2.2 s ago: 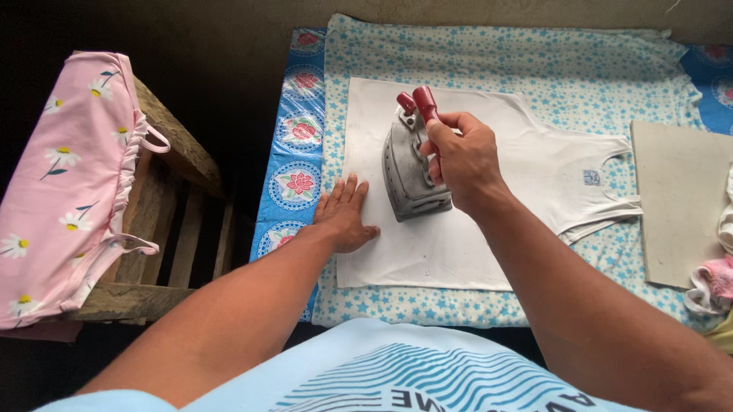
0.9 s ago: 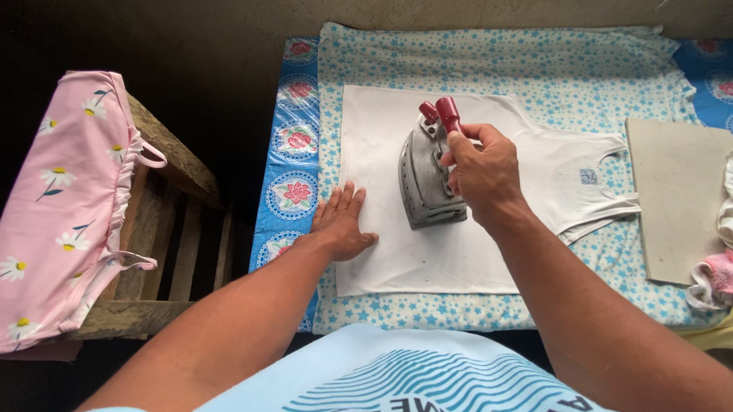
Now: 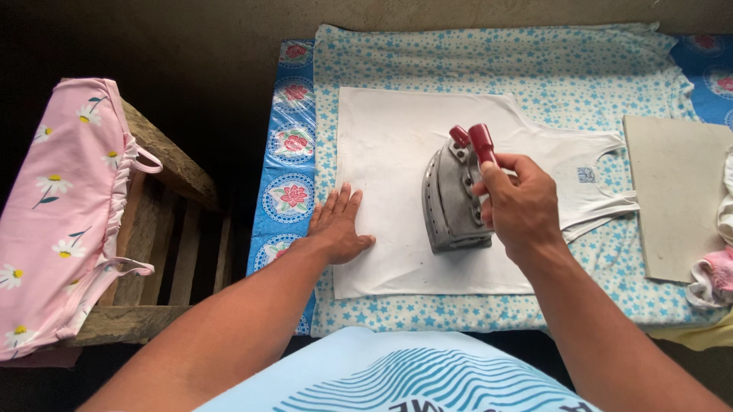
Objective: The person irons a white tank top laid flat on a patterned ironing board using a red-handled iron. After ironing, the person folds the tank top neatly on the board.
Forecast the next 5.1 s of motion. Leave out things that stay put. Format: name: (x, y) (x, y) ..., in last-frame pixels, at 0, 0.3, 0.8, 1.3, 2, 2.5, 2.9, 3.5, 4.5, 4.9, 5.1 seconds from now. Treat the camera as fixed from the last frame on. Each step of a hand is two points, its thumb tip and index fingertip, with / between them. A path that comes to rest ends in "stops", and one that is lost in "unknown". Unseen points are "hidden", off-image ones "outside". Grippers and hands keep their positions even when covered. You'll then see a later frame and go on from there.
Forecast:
red-handled metal iron: (458, 195) (466, 186) (461, 184) (460, 144) (475, 142) (485, 169) (495, 171) (497, 179) (513, 209) (520, 202) (522, 199)
right hand: (486, 163)/(482, 161) (496, 152)/(492, 151) (493, 148)/(487, 147) (487, 102)/(483, 103) (508, 101)/(502, 101) (522, 130)/(516, 130) (534, 135)/(527, 135) (538, 143)/(531, 143) (558, 182)/(550, 178) (568, 175)/(559, 170) (570, 171)/(560, 166)

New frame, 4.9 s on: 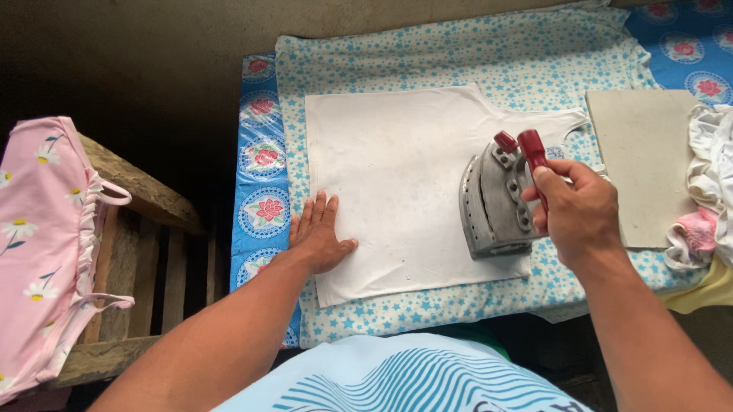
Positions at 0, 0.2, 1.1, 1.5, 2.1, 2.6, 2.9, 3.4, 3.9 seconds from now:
red-handled metal iron: (498, 200) (499, 197) (508, 199) (505, 187) (501, 190) (494, 166) (485, 181) (485, 148) (485, 128)
left hand: (354, 243)/(334, 197) (355, 243)/(334, 197) (354, 242)/(334, 197) (353, 243)/(332, 196) (354, 229)/(334, 192) (366, 188)/(346, 153) (368, 193)/(346, 152) stops
right hand: (541, 172)/(533, 167) (542, 167)/(534, 163) (552, 173)/(545, 169) (549, 157)/(542, 154) (540, 159)/(533, 157) (528, 133)/(522, 133) (524, 152)/(515, 148) (522, 114)/(517, 112) (525, 90)/(517, 90)

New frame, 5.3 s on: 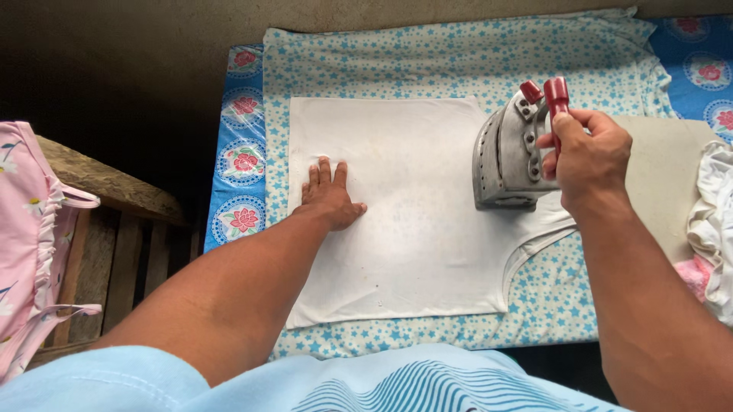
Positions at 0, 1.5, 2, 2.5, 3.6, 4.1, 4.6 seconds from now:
red-handled metal iron: (514, 152) (552, 157) (550, 188) (542, 186) (496, 200) (545, 207) (470, 214)
right hand: (559, 116)/(553, 116) (606, 124)/(599, 121) (608, 162)/(602, 157) (596, 158)/(589, 156) (539, 179)/(532, 170) (603, 192)/(595, 184) (523, 201)/(513, 186)

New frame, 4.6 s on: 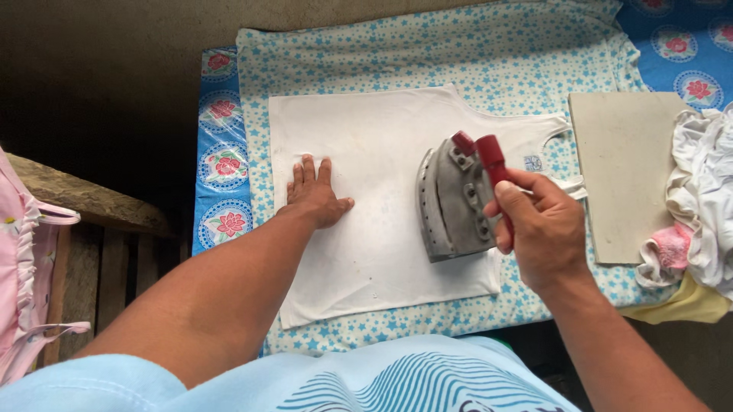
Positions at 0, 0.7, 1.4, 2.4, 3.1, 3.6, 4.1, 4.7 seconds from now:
red-handled metal iron: (456, 203) (507, 202) (480, 168) (461, 119) (466, 146) (438, 126) (472, 135) (439, 121)
right hand: (506, 187)/(496, 172) (553, 186)/(545, 177) (518, 138)/(510, 131) (495, 71)/(488, 72) (506, 110)/(499, 107) (468, 81)/(463, 82) (508, 94)/(502, 92) (467, 71)/(464, 75)

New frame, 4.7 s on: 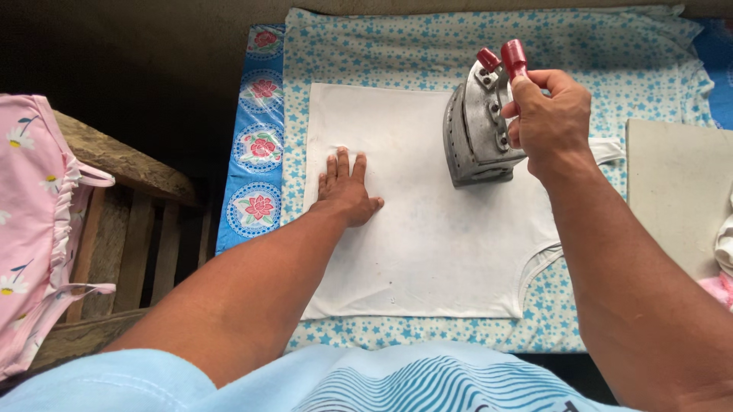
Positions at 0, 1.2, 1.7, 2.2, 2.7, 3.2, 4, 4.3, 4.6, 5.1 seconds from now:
red-handled metal iron: (481, 126) (481, 121) (496, 119) (536, 149) (504, 184) (461, 183) (485, 200) (522, 198) (519, 197) (478, 202)
left hand: (380, 200)/(362, 152) (362, 158)/(344, 110) (361, 158)/(343, 111) (357, 159)/(338, 115) (371, 187)/(356, 145) (375, 208)/(353, 165) (372, 210)/(353, 167) (372, 210)/(355, 168) (371, 212)/(356, 169) (363, 214)/(352, 174)
right hand: (519, 77)/(513, 81) (519, 76)/(511, 75) (537, 69)/(529, 71) (589, 112)/(584, 113) (552, 158)/(543, 152) (492, 151)/(484, 146) (525, 174)/(519, 166) (574, 176)/(566, 170) (571, 173)/(563, 169) (521, 175)/(513, 169)

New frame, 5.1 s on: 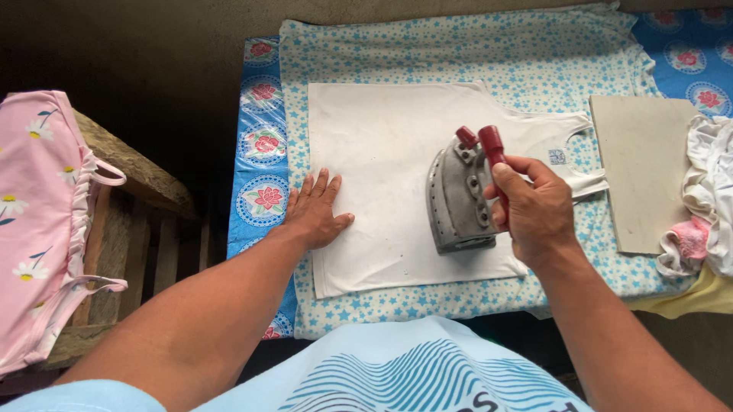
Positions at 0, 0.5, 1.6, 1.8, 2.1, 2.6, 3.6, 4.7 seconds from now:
red-handled metal iron: (462, 196) (393, 212) (452, 213) (472, 210) (488, 208) (462, 227) (495, 210) (511, 214)
left hand: (350, 216)/(337, 177) (340, 219)/(337, 181) (347, 217)/(334, 179) (356, 218)/(347, 179) (371, 226)/(357, 187) (370, 227)/(355, 184) (369, 234)/(355, 186) (368, 234)/(353, 186)
right hand: (500, 166)/(493, 162) (413, 182)/(406, 175) (482, 188)/(478, 179) (510, 185)/(506, 178) (529, 183)/(525, 176) (499, 211)/(494, 198) (540, 184)/(533, 179) (562, 194)/(554, 187)

